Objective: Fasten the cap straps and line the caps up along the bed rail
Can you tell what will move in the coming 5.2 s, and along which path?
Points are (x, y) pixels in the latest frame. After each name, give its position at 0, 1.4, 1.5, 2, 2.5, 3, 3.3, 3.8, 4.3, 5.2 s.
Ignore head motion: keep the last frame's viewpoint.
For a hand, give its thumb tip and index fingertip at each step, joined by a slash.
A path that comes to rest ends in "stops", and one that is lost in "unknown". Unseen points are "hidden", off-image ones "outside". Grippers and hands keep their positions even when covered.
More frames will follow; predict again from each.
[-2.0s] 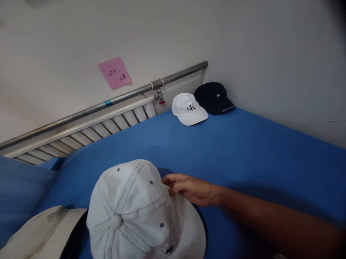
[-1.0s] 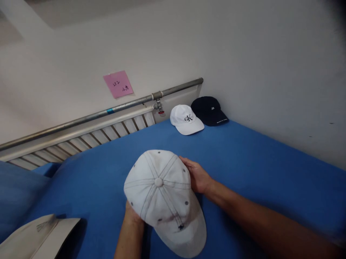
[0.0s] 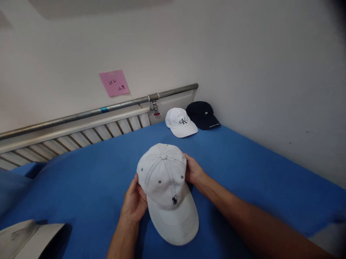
white cap with polo player logo: (167, 189) (139, 159) (145, 146) (153, 125) (155, 130) (155, 129) (156, 128) stops
beige cap: (26, 241) (26, 241) (26, 241) hidden hidden hidden hidden hidden hidden outside
left hand: (140, 176)/(145, 170) (119, 176)/(128, 171) (125, 175)/(135, 171) (138, 171)/(143, 172) (142, 170)/(146, 172) (144, 171)/(147, 172) (144, 172)/(147, 172) (145, 171)/(149, 172) (146, 170)/(149, 171) (28, 248)/(37, 242)
right hand: (177, 153)/(174, 153) (168, 163)/(167, 163) (170, 153)/(171, 154) (164, 134)/(167, 135) (166, 137)/(168, 138) (166, 136)/(168, 137) (167, 136)/(168, 136) (169, 139)/(170, 138) (170, 144)/(171, 142) (160, 163)/(159, 159)

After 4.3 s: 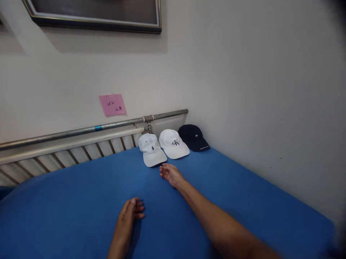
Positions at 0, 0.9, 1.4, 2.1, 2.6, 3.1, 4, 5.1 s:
beige cap: hidden outside (106, 191) (136, 206) (131, 237) (136, 229) (139, 227) (141, 232)
left hand: (135, 197)/(139, 198) outside (101, 224)/(107, 218) (102, 208)/(108, 199) (105, 237)/(108, 228) (119, 236)/(120, 233) (126, 230)/(131, 225) (124, 230)/(123, 225)
right hand: (163, 166)/(164, 164) (152, 188)/(150, 184) (158, 191)/(156, 184) (163, 202)/(160, 199) (159, 206)/(158, 218) (166, 200)/(151, 205) (148, 208)/(145, 204) (144, 209)/(140, 210)

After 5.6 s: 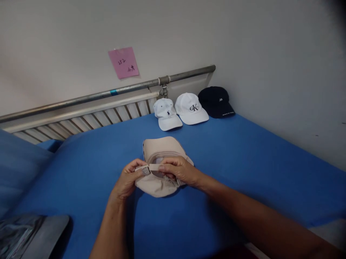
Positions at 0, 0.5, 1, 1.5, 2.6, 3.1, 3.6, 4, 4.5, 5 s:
left hand: (148, 169)/(146, 166) (149, 170)/(147, 168) (149, 169)/(146, 169) (149, 168)/(147, 169) (152, 170)/(148, 169) (153, 171)/(150, 169) (154, 172)/(151, 170) (154, 171)/(151, 172) (146, 171)/(153, 171) (147, 185)/(149, 179)
right hand: (158, 167)/(162, 174) (158, 171)/(163, 177) (156, 171)/(162, 177) (155, 171)/(158, 176) (159, 171)/(159, 174) (158, 172)/(159, 176) (158, 172)/(158, 177) (153, 178)/(157, 177) (154, 173)/(162, 177) (156, 174)/(163, 175)

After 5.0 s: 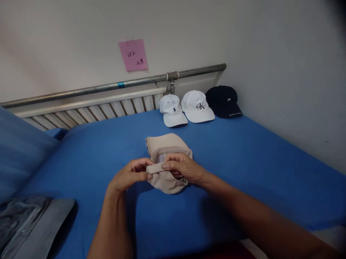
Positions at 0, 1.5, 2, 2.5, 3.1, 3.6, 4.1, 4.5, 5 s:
left hand: (153, 176)/(155, 170) (152, 160)/(154, 163) (151, 160)/(150, 158) (155, 160)/(156, 161) (156, 164)/(155, 165) (157, 161)/(156, 164) (160, 163)/(160, 166) (160, 163)/(158, 165) (158, 160)/(157, 164)
right hand: (163, 165)/(168, 168) (158, 168)/(157, 166) (157, 171)/(157, 168) (161, 169)/(162, 165) (163, 160)/(162, 162) (164, 161)/(167, 162) (165, 164)/(169, 169) (163, 165)/(164, 170) (161, 164)/(162, 167)

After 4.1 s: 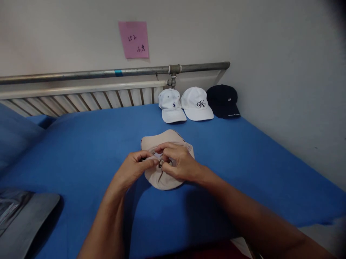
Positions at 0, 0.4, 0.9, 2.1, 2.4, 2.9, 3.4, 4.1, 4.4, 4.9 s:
left hand: (158, 160)/(157, 163) (158, 160)/(156, 162) (156, 157)/(154, 160) (158, 157)/(154, 160) (160, 159)/(156, 162) (151, 165)/(155, 166) (158, 166)/(154, 164) (156, 167)/(152, 162) (156, 161)/(151, 159) (158, 166)/(155, 170)
right hand: (163, 162)/(167, 167) (161, 163)/(162, 168) (159, 161)/(160, 164) (163, 160)/(162, 163) (164, 161)/(164, 164) (160, 166)/(159, 164) (163, 166)/(161, 163) (166, 165)/(161, 162) (168, 163)/(163, 159) (169, 167)/(164, 166)

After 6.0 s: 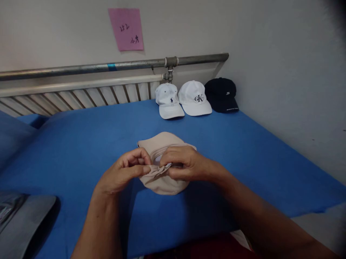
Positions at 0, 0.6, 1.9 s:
left hand: (149, 167)/(147, 166) (149, 162)/(147, 160) (155, 175)/(155, 179)
right hand: (170, 168)/(162, 172) (166, 164)/(159, 168) (168, 162)/(167, 154)

